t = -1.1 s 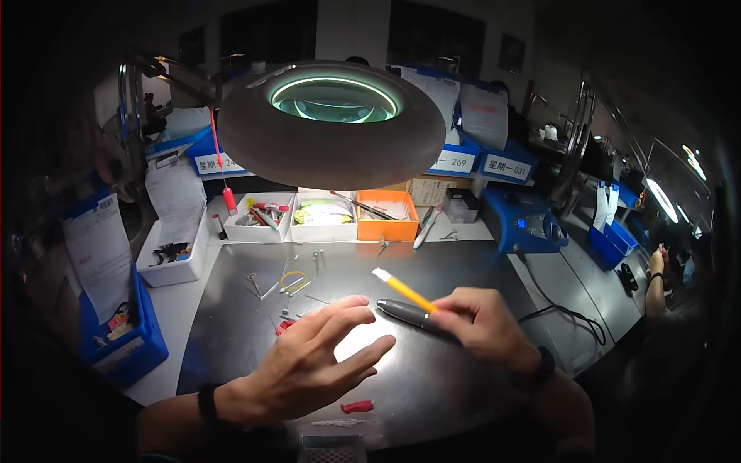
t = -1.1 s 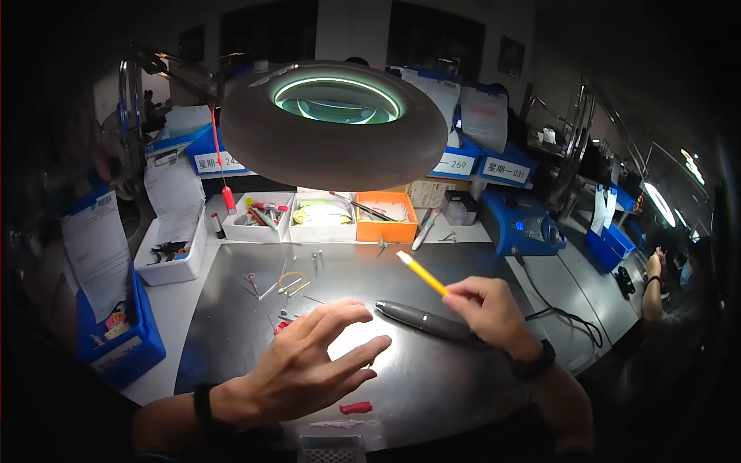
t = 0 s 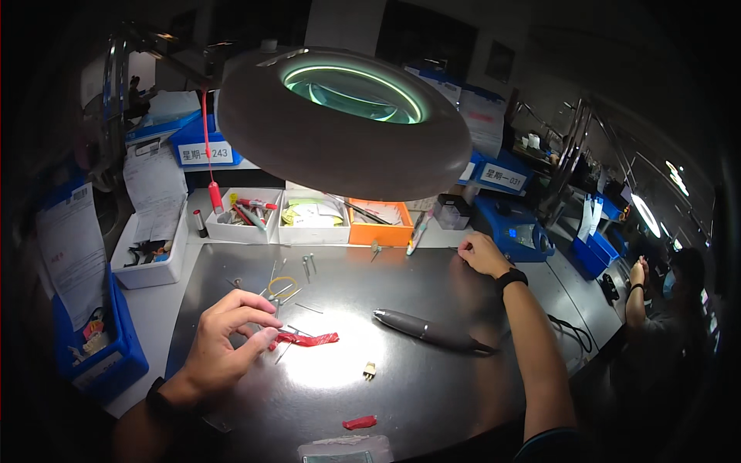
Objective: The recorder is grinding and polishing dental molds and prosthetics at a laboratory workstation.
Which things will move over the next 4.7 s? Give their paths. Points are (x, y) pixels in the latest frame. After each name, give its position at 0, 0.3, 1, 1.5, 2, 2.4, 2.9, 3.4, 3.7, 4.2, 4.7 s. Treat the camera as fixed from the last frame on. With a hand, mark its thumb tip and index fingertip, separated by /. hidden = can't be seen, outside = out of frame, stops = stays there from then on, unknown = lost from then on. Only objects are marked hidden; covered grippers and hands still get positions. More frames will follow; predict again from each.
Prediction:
dark grey rotary handpiece: (426, 330) (426, 330) (428, 328) (432, 326) (398, 352) (398, 347) (409, 345) (421, 389) (410, 339) (623, 281) hidden
polishing wheel bur: hidden hidden hidden (293, 313) (301, 300) (313, 311) (325, 306) (380, 275) (384, 255) (486, 240) hidden
small metal bur: (459, 253) (461, 255) (362, 291) stops
left hand: (271, 333)/(278, 325) (288, 331)/(298, 326) (276, 330)/(279, 325) (301, 327)/(293, 325) (279, 284)/(293, 293) (291, 295)/(303, 302) (303, 291)/(318, 296) (413, 317)/(432, 303) (431, 308)/(438, 304) (349, 430)/(332, 423) outside
right hand: (463, 250)/(465, 250) (466, 258)/(469, 258) (430, 339)/(434, 317) (432, 327)/(431, 301) (407, 361)/(404, 329) (406, 355)/(403, 324) (415, 348)/(413, 322) (438, 347)/(428, 351) (428, 338)/(416, 303) (570, 284)/(584, 256) outside

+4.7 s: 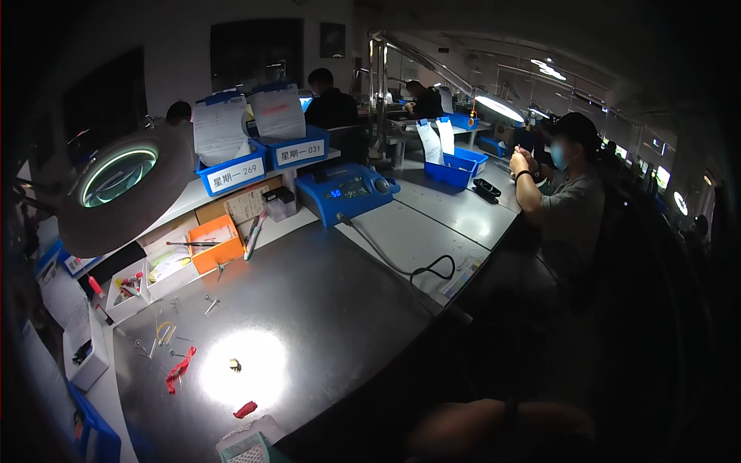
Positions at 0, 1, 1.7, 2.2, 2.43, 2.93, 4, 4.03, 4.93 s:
dark grey rotary handpiece: hidden hidden hidden hidden hidden hidden (377, 172) (335, 174) (574, 182)
small dental die with pins: (235, 365) (235, 365) (235, 365) (235, 365) (235, 365) (235, 365) (235, 365) (235, 365) (221, 378)
left hand: outside outside outside outside outside/(375, 461) outside/(388, 447) (197, 389)/(206, 366) (203, 391)/(211, 365) (217, 380)/(226, 371)
right hand: (441, 454)/(429, 450) (408, 400)/(404, 393) (410, 367)/(409, 357) (418, 352)/(419, 340) (422, 351)/(423, 339) (454, 380)/(457, 367) (381, 171)/(363, 147) (352, 176)/(327, 158) (564, 186)/(569, 162)

